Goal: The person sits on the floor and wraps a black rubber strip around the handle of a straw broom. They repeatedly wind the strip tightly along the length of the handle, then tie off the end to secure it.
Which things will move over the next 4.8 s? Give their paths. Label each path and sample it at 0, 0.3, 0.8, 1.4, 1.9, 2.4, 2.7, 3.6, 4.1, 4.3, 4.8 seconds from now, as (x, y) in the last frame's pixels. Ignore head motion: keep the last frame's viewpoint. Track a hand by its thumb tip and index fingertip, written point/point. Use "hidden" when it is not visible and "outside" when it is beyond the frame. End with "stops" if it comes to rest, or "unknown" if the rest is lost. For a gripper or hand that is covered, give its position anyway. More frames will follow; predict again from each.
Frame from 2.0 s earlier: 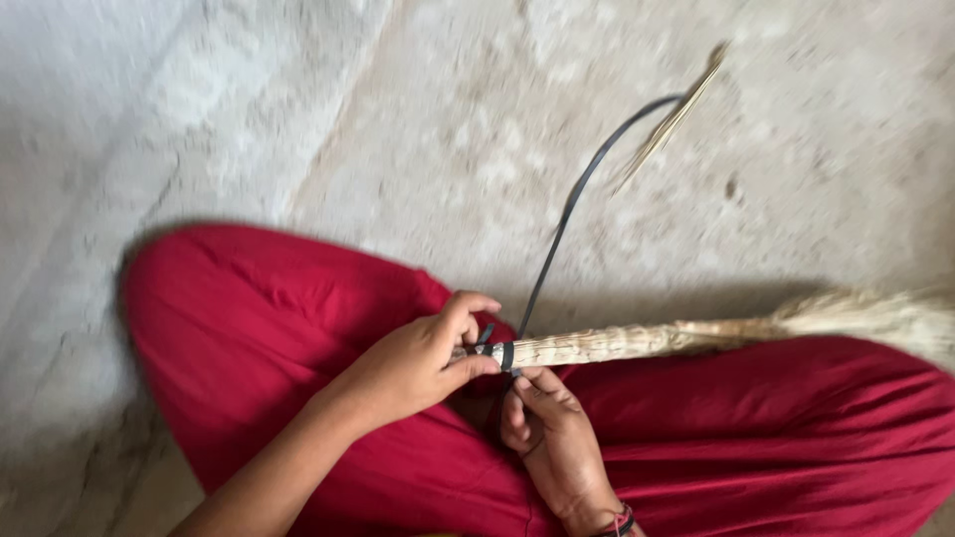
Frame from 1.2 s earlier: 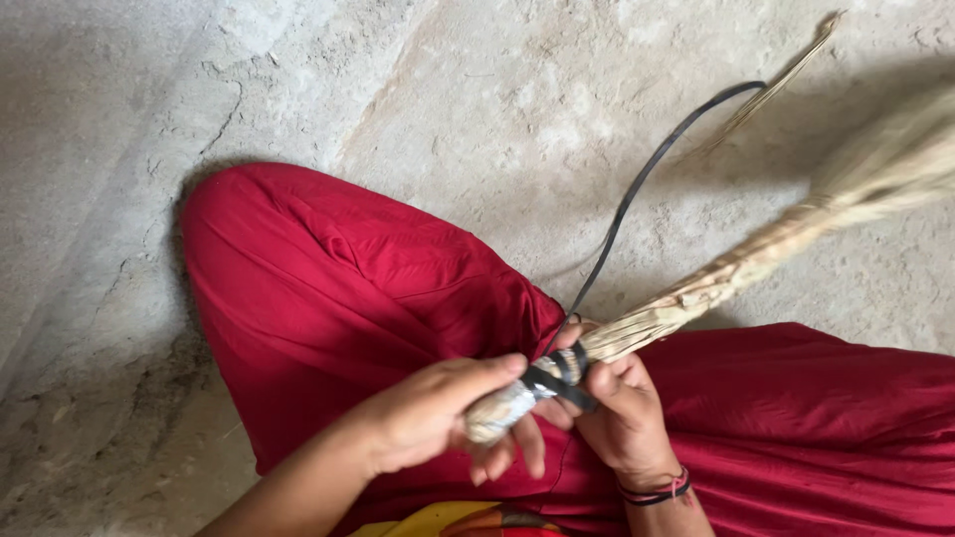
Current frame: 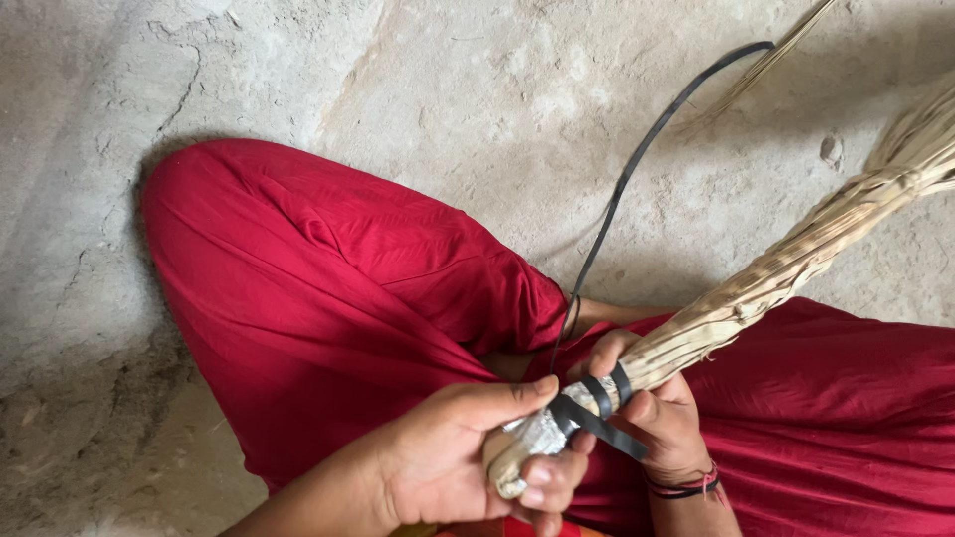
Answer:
straw broom: (813, 239) (785, 185) (761, 154) (883, 147) (786, 174) (774, 174) (792, 149) (891, 61) (852, 101) (822, 73) (788, 90)
black rubber strip: (603, 231) (605, 221) (619, 191) (613, 186) (880, 2) (603, 98) (621, 75) (632, 69) (609, 118) (611, 125) (615, 139)
left hand: (543, 381)/(560, 458) (536, 329)/(540, 380) (556, 314)/(549, 316) (556, 276)/(540, 251) (581, 269)/(551, 241) (575, 255)/(552, 281) (584, 234)/(550, 269) (594, 196)/(561, 263) (581, 249)/(564, 302) (585, 257)/(557, 291) (586, 264)/(582, 290)
right hand: (646, 401)/(597, 370) (572, 374)/(543, 360) (586, 305)/(572, 340) (620, 291)/(585, 311) outside unknown

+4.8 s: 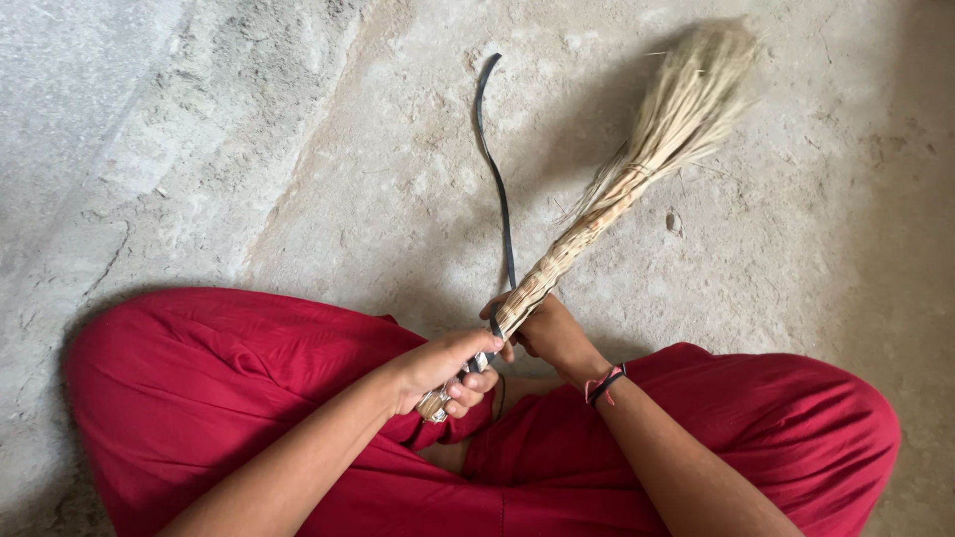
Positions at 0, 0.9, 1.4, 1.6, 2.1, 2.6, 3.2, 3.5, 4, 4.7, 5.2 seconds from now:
straw broom: (612, 201) (621, 198) (655, 207) (653, 187) (620, 192) (612, 263) (603, 263) (615, 256) (624, 238) (615, 229) (738, 267)
black rubber strip: (507, 239) (511, 247) (510, 237) (507, 241) (495, 270) (565, 221) (524, 210) (508, 219) (510, 219) (502, 219) (524, 266)
left hand: (500, 341)/(501, 363) (509, 348)/(491, 330) (515, 354)/(492, 336) (487, 335)/(462, 314) (434, 307)/(442, 283) (472, 319)/(456, 301) (465, 314)/(445, 308) (473, 310)/(453, 297) (471, 300)/(454, 298) (467, 303)/(448, 306) (518, 346)/(504, 322)
right hand: (503, 314)/(487, 315) (510, 322)/(505, 331) (493, 319)/(485, 309) (493, 336)/(487, 339) (507, 303)/(488, 320) (616, 180)/(603, 180) (695, 82)/(687, 84) (508, 266)/(518, 272) (466, 329)/(479, 314) (472, 314)/(467, 301) (564, 282)/(515, 253)

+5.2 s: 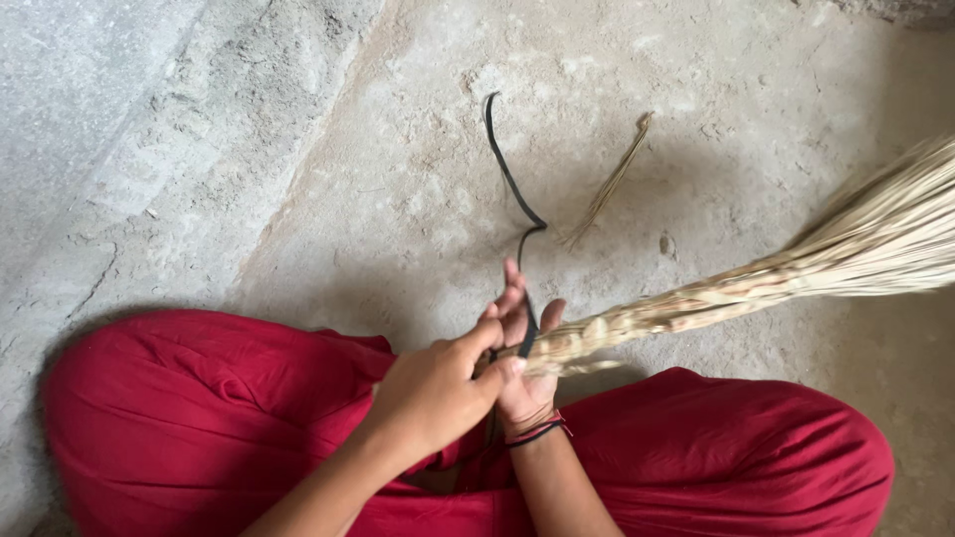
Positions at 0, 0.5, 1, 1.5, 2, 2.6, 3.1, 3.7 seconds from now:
straw broom: (739, 291) (745, 317) (733, 307) (638, 140) (580, 87) (630, 131) (571, 117) (703, 174)
black rubber strip: (524, 283) (510, 339) (506, 342) (529, 295) (521, 335) (619, 327) (487, 340) (530, 341)
left hand: (515, 364)/(502, 339) (532, 426)/(511, 403) (526, 425)/(496, 390) (471, 342)/(473, 319) (469, 313)/(477, 317) (481, 324)/(484, 313) (450, 304)/(448, 293) (492, 349)/(465, 297)
right hand: (564, 300)/(515, 270) (512, 262)/(490, 271) (510, 268)/(487, 282) (504, 310)/(489, 314) (558, 318)/(553, 303) (753, 306)/(737, 311) (736, 285)/(721, 275) (518, 299)/(509, 293)

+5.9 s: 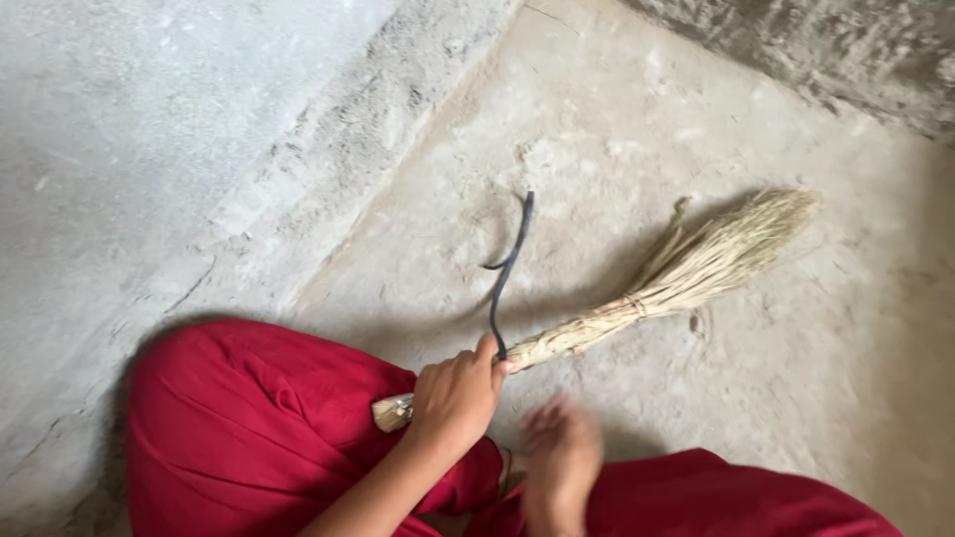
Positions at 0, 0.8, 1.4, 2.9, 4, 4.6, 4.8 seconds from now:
straw broom: (609, 318) (601, 288) (652, 385) (657, 429) (730, 310) (636, 399) (643, 404)
black rubber strip: (494, 313) (478, 329) (543, 363) (555, 343) (572, 391) (578, 403) (578, 395)
left hand: (506, 360)/(486, 349) (471, 303)/(457, 337) (506, 357)/(510, 340) (532, 424)/(541, 389) (570, 372)/(567, 372) (531, 420)/(531, 393) (552, 431)/(523, 408)
right hand: (561, 391)/(555, 377) (503, 346)/(494, 355) (598, 353)/(584, 352) (644, 138)/(636, 137) (587, 434)/(564, 445) (682, 355)/(642, 369) (729, 259)/(689, 262)

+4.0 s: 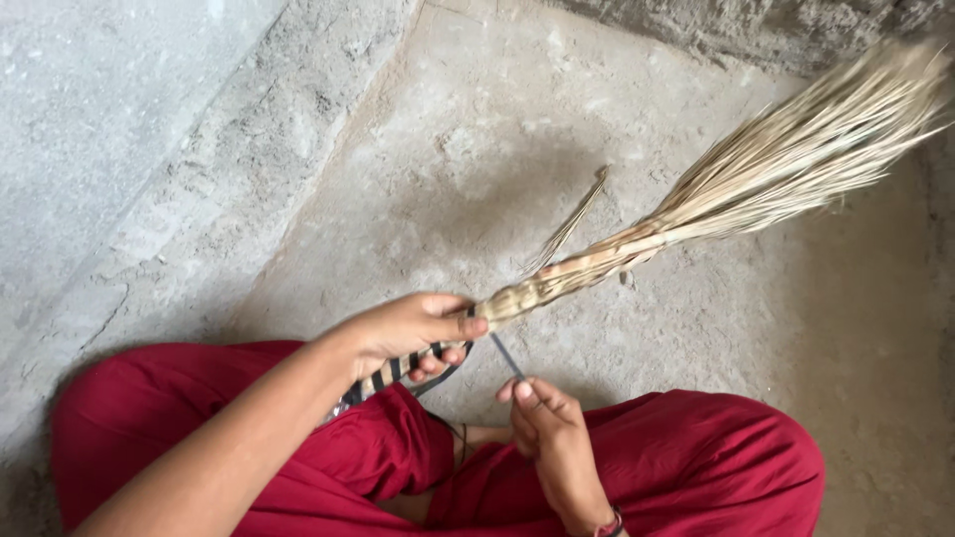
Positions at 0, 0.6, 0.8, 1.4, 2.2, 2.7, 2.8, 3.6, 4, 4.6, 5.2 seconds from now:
straw broom: (624, 248) (564, 347) (573, 352) (567, 173) (520, 200) (523, 208) (521, 208) (517, 222) (516, 225) stops
black rubber strip: (500, 348) (505, 357) (506, 350) (458, 278) (459, 288) (457, 278) (456, 278) (456, 287) stops
left hand: (488, 327)/(493, 331) (471, 383)/(468, 357) (494, 391)/(466, 374) (470, 244)/(470, 268) (450, 253)/(467, 283) (472, 285)/(459, 292) (472, 285)/(459, 290) (470, 288)/(455, 302) (469, 290)/(455, 302) (468, 291)/(455, 302) (464, 300)/(446, 296)
right hand: (521, 386)/(501, 400) (583, 294)/(551, 312) (616, 201)/(583, 209) (557, 218)/(539, 244) (472, 280)/(467, 291) (474, 283)/(460, 282) (472, 283)/(461, 286) (477, 295)/(475, 309) (475, 296)/(473, 309) (473, 297)/(469, 309) (475, 293)/(467, 291)

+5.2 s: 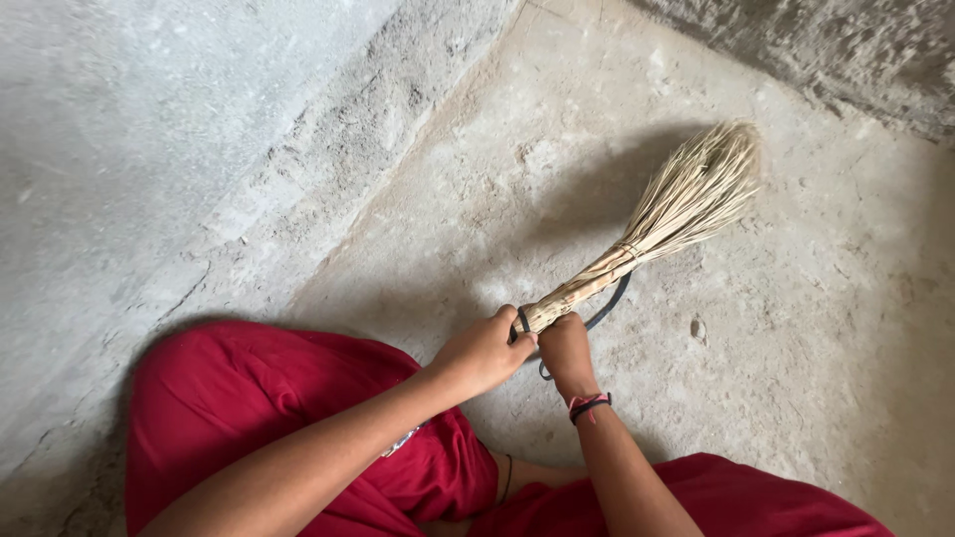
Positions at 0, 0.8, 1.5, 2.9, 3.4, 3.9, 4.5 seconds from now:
straw broom: (600, 273) (611, 262) (587, 307) (585, 305) (611, 317) (677, 371) (666, 404)
black rubber strip: (524, 321) (514, 370) (522, 375) (520, 332) (543, 364) (584, 461) (525, 464)
left hand: (533, 339)/(511, 327) (537, 387)/(531, 392) (535, 382)/(515, 356) (542, 342)/(534, 360) (545, 352)/(543, 355) (561, 389)/(571, 391) (499, 383)/(516, 391)
right hand: (537, 323)/(527, 318) (547, 362)/(538, 370) (591, 353)/(574, 377) (597, 325)/(586, 322) (570, 318)/(563, 322) (624, 392)/(619, 393) (639, 434)/(595, 431)

